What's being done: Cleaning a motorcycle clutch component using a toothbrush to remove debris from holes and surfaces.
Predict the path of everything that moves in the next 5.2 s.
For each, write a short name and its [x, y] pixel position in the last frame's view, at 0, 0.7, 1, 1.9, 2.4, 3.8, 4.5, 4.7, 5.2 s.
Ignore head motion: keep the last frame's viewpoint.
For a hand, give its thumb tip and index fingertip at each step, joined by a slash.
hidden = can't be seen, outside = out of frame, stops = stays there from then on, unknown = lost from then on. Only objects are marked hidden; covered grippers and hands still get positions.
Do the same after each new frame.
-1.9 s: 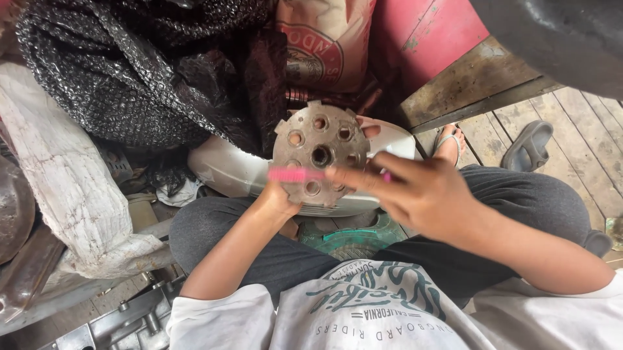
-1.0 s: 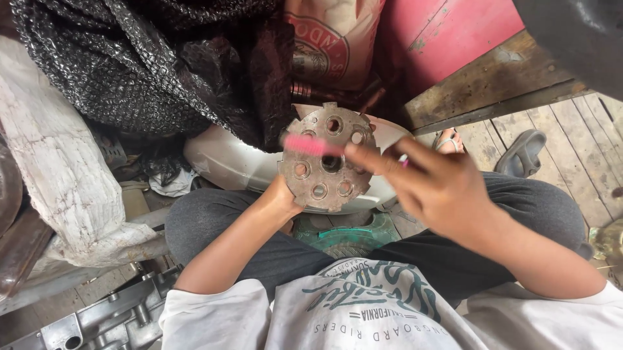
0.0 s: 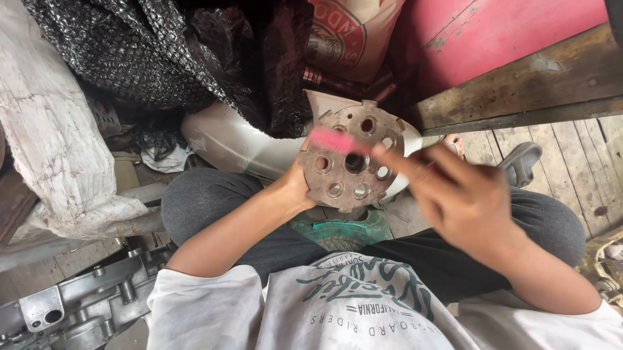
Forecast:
pink toothbrush: [368, 150] [366, 169] [356, 183] [389, 133] [392, 133] [370, 167] [372, 165] [375, 161] [364, 174]
left hand: [341, 139]/[368, 130] [331, 124]/[371, 128] [331, 125]/[371, 126] [326, 123]/[370, 127] unknown
right hand: [412, 170]/[378, 152] [407, 184]/[377, 167] [405, 184]/[375, 165] [427, 162]/[395, 139] [427, 162]/[399, 133] [408, 196]/[378, 170] [410, 193]/[379, 164] [415, 184]/[387, 154] [409, 189]/[381, 168]

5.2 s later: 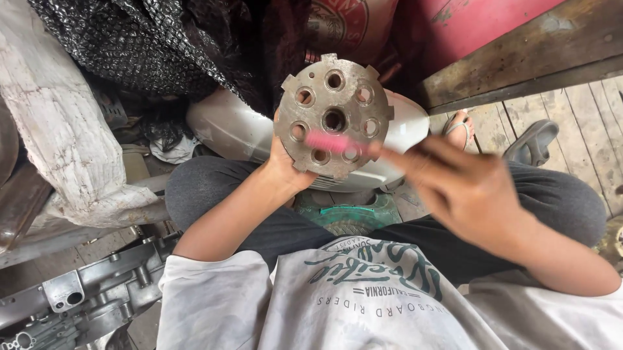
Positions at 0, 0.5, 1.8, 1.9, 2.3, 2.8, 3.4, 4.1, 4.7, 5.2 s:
pink toothbrush: [366, 149] [390, 95] [364, 156] [351, 180] [359, 172] [384, 127] [363, 162] [351, 186] [386, 155] [413, 130]
right hand: [414, 163]/[383, 141] [427, 128]/[396, 101] [408, 159]/[377, 145] [398, 173]/[366, 163] [410, 178]/[373, 158] [429, 153]/[395, 128] [416, 172]/[381, 149] [387, 184]/[360, 167] [416, 162]/[411, 130] [440, 148]/[453, 145]

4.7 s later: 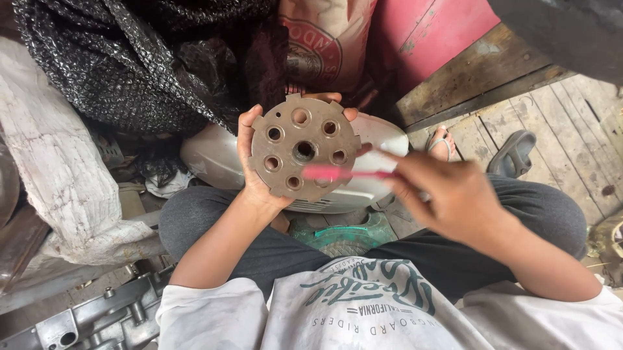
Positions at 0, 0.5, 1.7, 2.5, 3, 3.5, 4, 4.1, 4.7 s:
pink toothbrush: [364, 174] [386, 150] [352, 182] [345, 197] [345, 193] [363, 169] [381, 154] [356, 191] [366, 166]
right hand: [393, 178]/[383, 150] [413, 164]/[423, 160] [371, 184]/[385, 178] [366, 190]/[384, 183] [365, 187]/[384, 184] [380, 170]/[407, 172] [392, 160]/[423, 164] [377, 180]/[403, 178] [379, 171]/[406, 168]

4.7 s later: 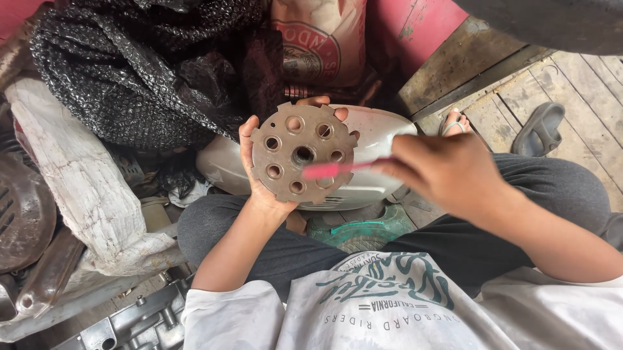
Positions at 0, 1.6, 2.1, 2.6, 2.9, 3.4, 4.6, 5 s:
pink toothbrush: [363, 164] [362, 181] [379, 150] [371, 157] [368, 161] [366, 153] stops
right hand: [376, 168]/[404, 163] [378, 177]/[406, 171] [391, 157]/[424, 157] [384, 156]/[418, 158] [382, 163]/[415, 162] [381, 156]/[414, 155] [375, 160]/[411, 161] [374, 163]/[410, 162]

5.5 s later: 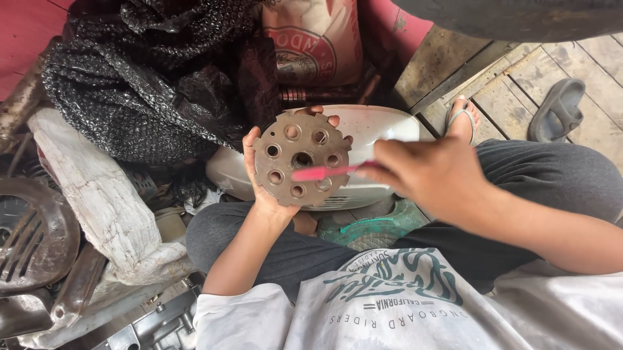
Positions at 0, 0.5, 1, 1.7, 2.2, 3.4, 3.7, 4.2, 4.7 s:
pink toothbrush: [352, 168] [345, 199] [348, 189] [352, 167] [344, 203] [356, 171] [359, 169] [356, 172] [355, 178]
right hand: [362, 169]/[392, 162] [357, 189]/[382, 178] [362, 184]/[387, 170] [365, 165]/[395, 155] [355, 193]/[377, 174] [363, 172]/[397, 157] [363, 172]/[404, 151] [359, 174]/[389, 153] [359, 184]/[385, 161]

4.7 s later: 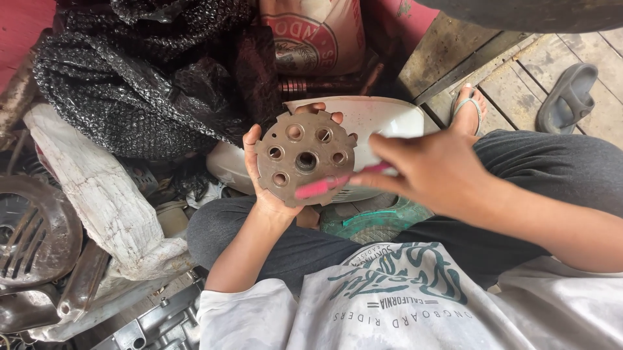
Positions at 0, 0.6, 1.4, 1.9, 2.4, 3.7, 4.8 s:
pink toothbrush: [354, 175] [365, 143] [361, 148] [366, 138] [363, 148] [360, 144] [347, 182]
right hand: [359, 181]/[384, 156] [371, 148]/[414, 136] [368, 156]/[405, 141] [374, 146]/[413, 134] [368, 150]/[411, 142] [365, 147]/[410, 141] [352, 177]/[381, 163]

